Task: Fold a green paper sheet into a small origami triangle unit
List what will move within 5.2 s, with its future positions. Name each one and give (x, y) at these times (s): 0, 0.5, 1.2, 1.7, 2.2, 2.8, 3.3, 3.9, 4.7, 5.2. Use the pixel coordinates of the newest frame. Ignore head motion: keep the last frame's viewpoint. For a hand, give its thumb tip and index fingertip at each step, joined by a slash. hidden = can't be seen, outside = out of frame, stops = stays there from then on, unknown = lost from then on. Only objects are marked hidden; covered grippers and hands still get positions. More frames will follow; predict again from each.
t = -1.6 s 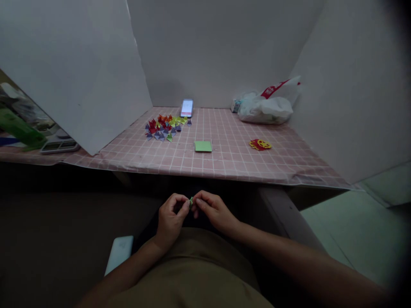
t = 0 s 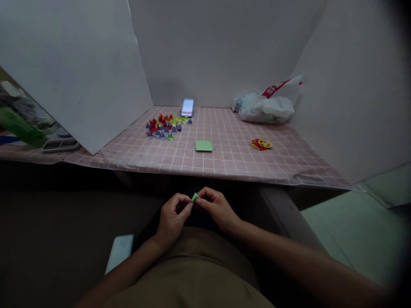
small folded green origami paper: (195, 198) (194, 202) (194, 202) (194, 207) (191, 208) (192, 202) (194, 204) (197, 207) (192, 203) (194, 203)
left hand: (191, 203)/(191, 204) (192, 204)/(192, 206) (192, 202)/(191, 200) (193, 205)/(192, 212) (190, 200)/(190, 206) (192, 201)/(192, 206) (198, 209)/(195, 214) (197, 207)/(195, 214) (193, 204)/(192, 209) (193, 203)/(191, 210)
right hand: (194, 200)/(199, 202) (195, 200)/(199, 204) (195, 201)/(198, 205) (194, 204)/(198, 209) (193, 206)/(196, 214) (194, 204)/(197, 213) (193, 204)/(197, 210) (196, 197)/(199, 208) stops

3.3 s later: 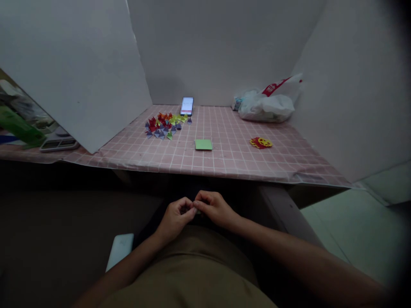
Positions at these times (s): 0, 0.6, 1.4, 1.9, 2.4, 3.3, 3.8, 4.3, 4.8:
left hand: (198, 208)/(195, 213) (197, 206)/(195, 212) (193, 202)/(191, 208) (193, 202)/(191, 209) (193, 202)/(191, 205) (193, 202)/(191, 201) (192, 203)/(191, 201) (192, 203)/(191, 203) (192, 204)/(192, 204)
right hand: (193, 203)/(197, 209) (195, 195)/(198, 207) (193, 202)/(195, 206) (195, 203)/(196, 206) (195, 203)/(196, 208) (194, 201)/(195, 206) (193, 203)/(195, 205) stops

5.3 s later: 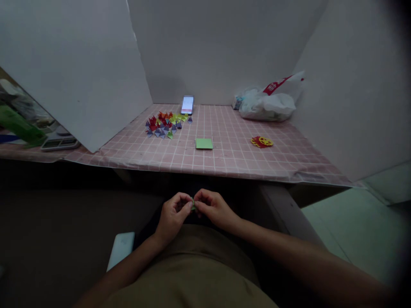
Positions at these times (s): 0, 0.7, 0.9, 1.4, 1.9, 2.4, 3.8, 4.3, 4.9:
small folded green origami paper: (193, 204) (193, 201) (194, 203) (194, 203) (193, 203) (192, 202) (196, 215) (201, 219) (198, 200)
left hand: (192, 203)/(192, 204) (194, 201)/(191, 203) (193, 201)/(192, 203) (193, 202)/(192, 204) (193, 203)/(193, 205) (193, 202)/(192, 205) (199, 211)/(194, 219) (200, 214)/(194, 222) (196, 204)/(195, 211)
right hand: (193, 204)/(196, 205) (194, 202)/(196, 205) (195, 202)/(196, 205) (195, 203)/(196, 207) (195, 202)/(196, 207) (192, 204)/(195, 203) (199, 214)/(200, 217) (201, 214)/(202, 219) (198, 205)/(199, 210)

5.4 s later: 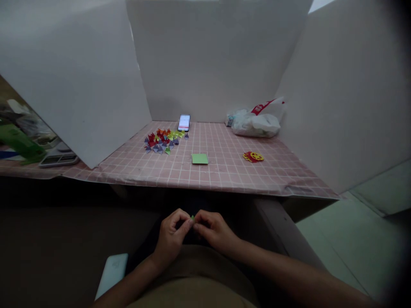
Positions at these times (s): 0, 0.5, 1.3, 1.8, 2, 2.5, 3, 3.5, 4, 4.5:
left hand: (192, 218)/(191, 228) (189, 217)/(190, 217) (192, 218)/(192, 218) (193, 223)/(192, 221) (194, 223)/(192, 222) (194, 223)/(192, 222) (192, 222)/(189, 224) stops
right hand: (194, 226)/(196, 230) (199, 216)/(199, 221) (199, 217)/(195, 222) (200, 218)/(193, 223) (200, 220)/(192, 223) (200, 220)/(193, 223) (199, 220)/(194, 225) (195, 224)/(191, 226) stops

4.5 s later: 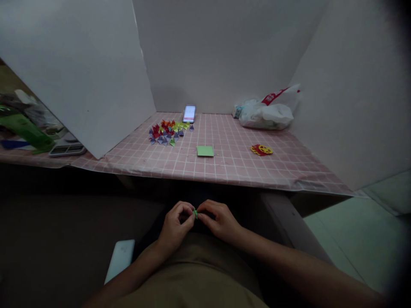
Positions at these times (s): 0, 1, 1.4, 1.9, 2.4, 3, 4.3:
left hand: (194, 214)/(193, 218) (197, 216)/(193, 218) (195, 213)/(191, 216) (195, 213)/(191, 213) (197, 213)/(192, 211) (200, 216)/(193, 208) (198, 213)/(195, 213)
right hand: (199, 215)/(197, 216) (203, 207)/(203, 206) (199, 213)/(197, 215) (199, 212)/(197, 217) (200, 214)/(199, 219) (200, 214)/(199, 219) (198, 214)/(197, 216)

